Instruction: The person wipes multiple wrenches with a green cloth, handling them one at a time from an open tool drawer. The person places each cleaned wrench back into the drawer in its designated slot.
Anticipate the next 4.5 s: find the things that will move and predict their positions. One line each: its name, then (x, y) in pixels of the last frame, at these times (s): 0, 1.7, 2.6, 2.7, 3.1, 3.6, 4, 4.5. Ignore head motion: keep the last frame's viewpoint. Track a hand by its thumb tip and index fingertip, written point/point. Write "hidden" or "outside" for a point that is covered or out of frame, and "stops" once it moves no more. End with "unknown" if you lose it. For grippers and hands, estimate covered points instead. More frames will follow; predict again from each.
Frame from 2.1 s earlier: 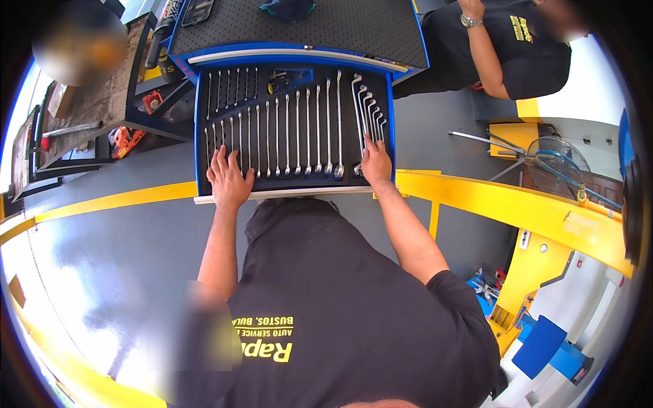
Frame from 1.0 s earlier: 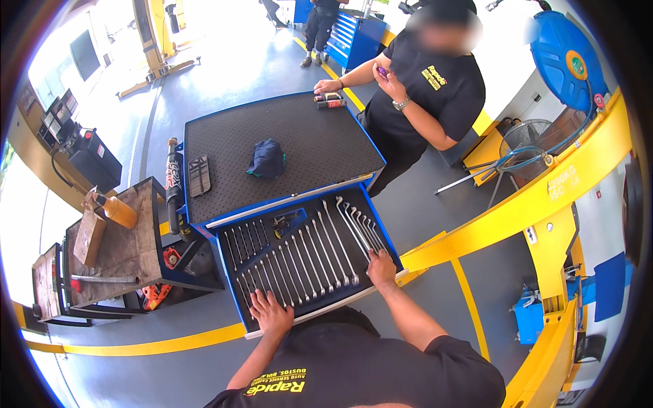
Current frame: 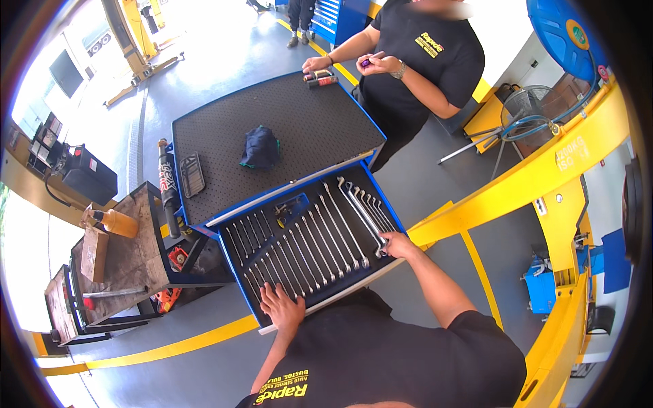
green and navy cloth: (260, 148) (260, 148) (269, 144) (280, 170) (275, 250) (246, 268) (266, 257) (248, 266)
silver offset ring wrench: (367, 213) (363, 212) (424, 216) (393, 217) (288, 277) (284, 279) (316, 271) (301, 280)
left hand: (297, 300)/(276, 286) (299, 303)/(278, 290) (264, 152)/(260, 152) (269, 177)/(272, 175) (260, 255)/(265, 244) (232, 270)/(236, 252) (258, 261)/(261, 252) (233, 274)/(236, 255)
right hand: (383, 251)/(379, 234) (355, 200)/(361, 202) (412, 221)/(408, 225) (390, 242)/(388, 250) (299, 287)/(307, 291) (309, 285)/(309, 282) (341, 275)/(337, 267) (329, 284)/(323, 284)

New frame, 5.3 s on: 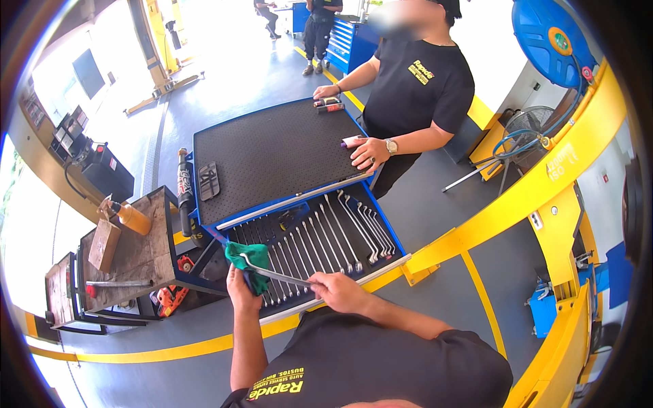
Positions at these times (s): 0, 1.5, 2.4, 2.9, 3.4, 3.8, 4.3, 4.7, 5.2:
green and navy cloth: (249, 264) (261, 254) (306, 244) (335, 284) (349, 281) (328, 274) (317, 274) (285, 282) (283, 288)
silver offset ring wrench: (289, 279) (298, 271) (281, 217) (329, 238) (367, 249) (377, 245) (369, 265) (375, 234) (366, 227)
left hand: (240, 263)/(242, 254) (237, 245)/(250, 237) (298, 245)/(300, 245) (329, 277)/(327, 277) (346, 291)/(334, 284) (327, 267)/(331, 264) (321, 270)/(328, 268) (287, 283)/(282, 280) (282, 289)/(277, 287)
right hand: (314, 287)/(312, 283) (316, 279)/(311, 271) (319, 238)/(319, 233) (336, 195)/(323, 212) (406, 209)/(394, 215) (386, 238)/(390, 223) (364, 263)/(369, 254) (375, 232)/(376, 224) (369, 229)/(365, 217)

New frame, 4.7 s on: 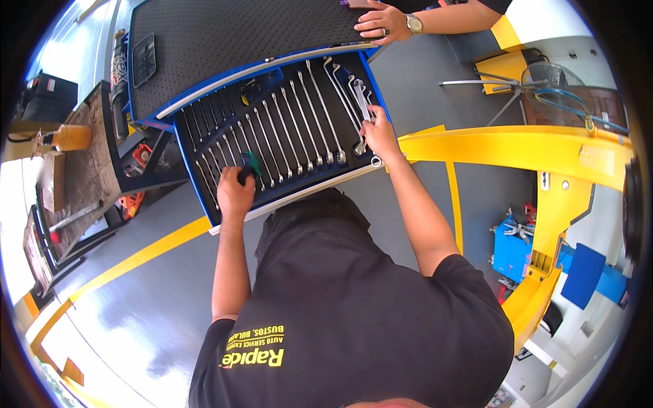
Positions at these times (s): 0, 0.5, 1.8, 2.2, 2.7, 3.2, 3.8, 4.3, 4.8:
green and navy cloth: (248, 169) (244, 176) (251, 179) (251, 180) (250, 179) (232, 187) (239, 179) (290, 124) (293, 210)
silver offset ring wrench: (367, 121) (352, 108) stops
silver offset ring wrench: (362, 105) (362, 105) (362, 105) (362, 105) (364, 116) (357, 118) (392, 109) (338, 136) (387, 187)
left hand: (249, 176)/(243, 172) (244, 183)/(237, 181) (252, 188)/(242, 181) (253, 189)/(242, 183) (251, 189)/(241, 182) (235, 196)/(227, 190) (223, 180)/(228, 162) (269, 130)/(285, 99) (291, 202)/(291, 190)
right hand: (366, 118)/(369, 107) (358, 110)/(354, 94) (377, 131)/(353, 101) (377, 135)/(353, 102) (354, 91)/(356, 89) (341, 86)/(349, 86) (386, 83)/(387, 87) (331, 142)/(345, 139) (308, 208)/(318, 197)

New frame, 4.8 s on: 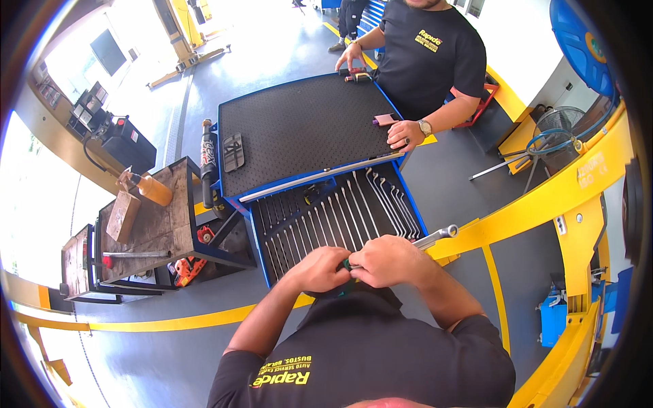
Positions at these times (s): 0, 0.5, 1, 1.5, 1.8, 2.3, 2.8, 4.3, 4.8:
green and navy cloth: (344, 275) (335, 240) (317, 233) (313, 228) (307, 235) (305, 239) (312, 255) (307, 262) (304, 263)
silver offset ring wrench: (408, 248) (384, 245) (347, 256) (334, 249) (324, 246) (323, 249) (330, 263) (327, 265) (333, 272)
left hand: (344, 268)/(344, 261) (332, 243)/(329, 240) (310, 233)/(313, 232) (306, 230)/(307, 224) (276, 224)/(298, 208) (267, 232)/(295, 214) (305, 253)/(309, 245) (301, 258)/(292, 249) (299, 250)/(291, 245)
right hand: (355, 269)/(363, 263) (378, 249)/(374, 242) (352, 259)/(350, 257) (343, 254)/(337, 243) (337, 262)/(331, 243) (342, 257)/(333, 241) (345, 267)/(332, 257) (340, 268)/(329, 262) (335, 277)/(323, 260)

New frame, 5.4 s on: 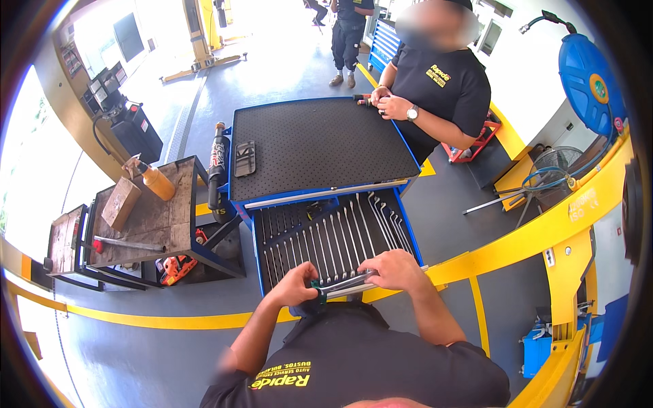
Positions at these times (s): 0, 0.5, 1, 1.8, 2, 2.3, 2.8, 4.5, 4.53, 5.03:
green and navy cloth: (312, 296) (299, 251) (305, 262) (290, 282) (294, 284) (301, 266) (312, 263) (301, 264) (301, 264) (300, 276)
silver offset ring wrench: (352, 279) (323, 263) (331, 265) (338, 278) (339, 281) (326, 269) (326, 265) (331, 274) (331, 274) (337, 272)
left hand: (312, 287)/(312, 274) (281, 239)/(281, 235) (286, 242)/(290, 242) (294, 272)/(294, 268) (298, 278)/(296, 272) (285, 253)/(290, 248) (289, 246)/(303, 243) (290, 253)/(293, 252) (291, 255)/(293, 254) (290, 259)/(298, 251)
right hand: (368, 277)/(366, 270) (343, 280)/(333, 265) (349, 281)/(337, 266) (365, 281)/(352, 274) (365, 283)/(354, 277) (350, 281)/(341, 271) (348, 279)/(338, 269) (363, 285)/(352, 278) (364, 285)/(353, 278) (367, 278)/(359, 274)

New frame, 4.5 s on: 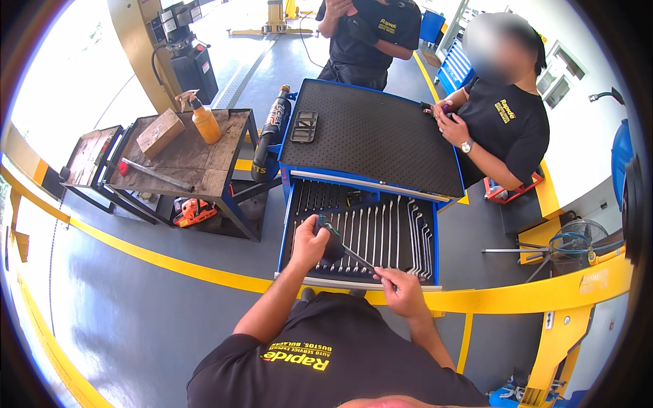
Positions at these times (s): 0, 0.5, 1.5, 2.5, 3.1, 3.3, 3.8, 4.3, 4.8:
green and navy cloth: (330, 241) (329, 251) (321, 246) (322, 271) (324, 265) (323, 260) (341, 246) (345, 237) (331, 250)
silver offset ring wrench: (358, 259) (363, 259) (364, 257) (365, 279) (362, 275) (359, 272) (364, 259) (365, 266) (360, 267)
left hand: (323, 229)/(325, 228) (325, 232)/(334, 226) (315, 232)/(320, 225) (319, 261)/(315, 251) (320, 253)/(312, 248) (320, 245)/(310, 243) (332, 229)/(346, 231) (331, 219)/(343, 225) (319, 232)/(332, 231)

